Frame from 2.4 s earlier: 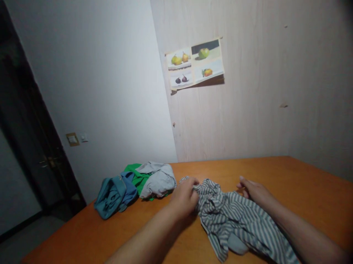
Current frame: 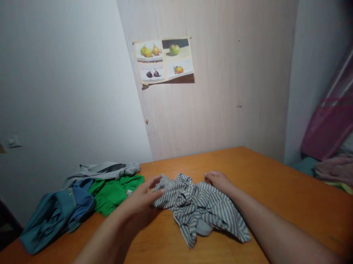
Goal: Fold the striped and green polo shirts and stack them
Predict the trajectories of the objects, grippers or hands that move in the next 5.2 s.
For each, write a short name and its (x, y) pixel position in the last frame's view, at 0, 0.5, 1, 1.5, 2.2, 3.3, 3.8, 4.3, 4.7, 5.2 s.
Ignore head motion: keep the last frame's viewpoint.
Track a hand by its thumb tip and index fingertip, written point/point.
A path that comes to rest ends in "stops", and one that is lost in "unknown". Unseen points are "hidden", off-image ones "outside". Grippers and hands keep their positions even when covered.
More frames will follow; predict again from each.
gray and white striped polo shirt: (199, 205) (188, 196) (185, 199) (187, 199) (193, 207) (179, 198) (185, 198) (177, 195) (170, 198) (183, 196)
left hand: (171, 192)/(171, 178) (154, 177)/(156, 175) (152, 183)/(153, 178) (161, 191)/(161, 190) (165, 196)/(167, 191) (147, 179)/(146, 180) (183, 212)/(179, 192) (157, 179)/(159, 182) (152, 178)/(154, 181) (153, 180)/(152, 181)
right hand: (204, 174)/(207, 182) (205, 172)/(208, 179) (200, 178)/(202, 182) (203, 187)/(204, 189) (202, 181)/(206, 185) (208, 174)/(212, 178) (201, 192)/(210, 196) (204, 176)/(202, 178) (194, 191)/(199, 199) (203, 173)/(198, 177)

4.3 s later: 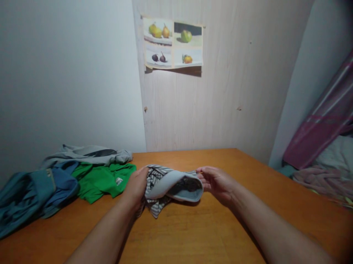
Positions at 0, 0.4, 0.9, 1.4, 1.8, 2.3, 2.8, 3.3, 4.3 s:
gray and white striped polo shirt: (171, 187) (164, 190) (177, 189) (176, 186) (168, 185) (168, 183) stops
left hand: (153, 169)/(155, 172) (147, 167)/(149, 170) (148, 170)/(147, 171) (182, 194)/(176, 204) (180, 207)/(182, 205) (185, 196)/(181, 198) (184, 197)/(178, 197) (181, 197)/(177, 197) (188, 200)/(183, 200)
right hand: (201, 171)/(199, 172) (191, 185)/(194, 193) (201, 168)/(195, 172) (201, 169)/(201, 175) (194, 200)/(191, 198) (191, 197)/(190, 194) (187, 199)/(187, 195) stops

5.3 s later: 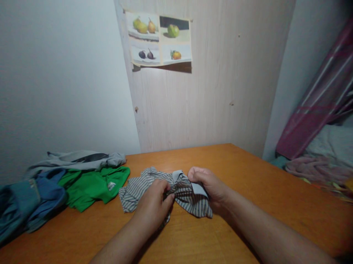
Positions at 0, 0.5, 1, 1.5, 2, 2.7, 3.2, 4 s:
gray and white striped polo shirt: (171, 188) (172, 189) (165, 182) (163, 180) (162, 181) (161, 180) (158, 180) (169, 190)
left hand: (172, 196)/(170, 195) (173, 196)/(171, 196) (176, 197)/(172, 194) (177, 191)/(174, 194) (175, 195)/(181, 198) (177, 186)/(175, 190) (179, 194)/(176, 193) (169, 192)/(170, 186)
right hand: (190, 180)/(192, 181) (191, 175)/(191, 176) (179, 195)/(181, 197) (179, 196)/(182, 196) (178, 192)/(179, 194) (181, 189)/(182, 189) (181, 193)/(180, 192) (188, 172)/(188, 176)

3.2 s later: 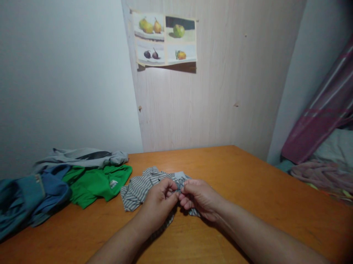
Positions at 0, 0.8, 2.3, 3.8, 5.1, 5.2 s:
gray and white striped polo shirt: (160, 180) (171, 190) (171, 197) (167, 204) (160, 183) (160, 183)
left hand: (181, 195)/(177, 194) (170, 193)/(172, 187) (173, 187)/(173, 192) (178, 191)/(174, 195) (177, 198)/(178, 196) (177, 198)/(177, 197)
right hand: (182, 194)/(181, 193) (190, 173)/(190, 177) (179, 196)/(183, 195) stops

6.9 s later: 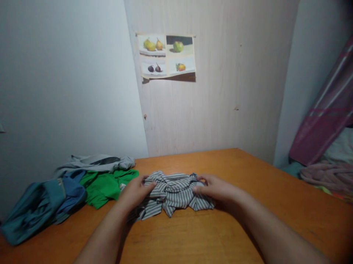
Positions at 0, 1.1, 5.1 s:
gray and white striped polo shirt: (173, 192) (168, 177) (175, 193)
left hand: (154, 183)/(151, 180) (143, 166)/(132, 157) (150, 178)/(146, 183)
right hand: (196, 191)/(196, 185) (213, 156)/(215, 149) (201, 178)/(205, 181)

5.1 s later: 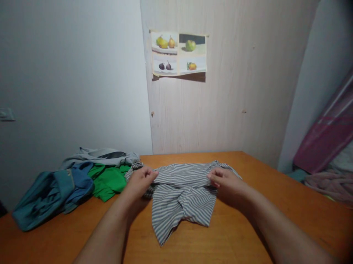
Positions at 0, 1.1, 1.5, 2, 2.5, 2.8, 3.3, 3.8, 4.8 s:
gray and white striped polo shirt: (182, 191) (185, 180) (182, 183) (180, 181) (178, 180) (180, 179) (182, 181) stops
left hand: (158, 174)/(153, 179) (157, 177)/(158, 176) (160, 176)/(158, 179) (156, 170)/(155, 169) (148, 169)/(148, 167) (149, 171)/(149, 168) (151, 172)/(150, 170) (153, 171)/(152, 172) (197, 207)/(190, 211)
right hand: (209, 177)/(212, 181) (216, 170)/(217, 171) (212, 169)/(214, 172) (215, 176)/(214, 177) (225, 165)/(226, 163) (229, 158)/(229, 160) (234, 157)/(234, 160) (236, 159)/(236, 160) (190, 212)/(194, 211)

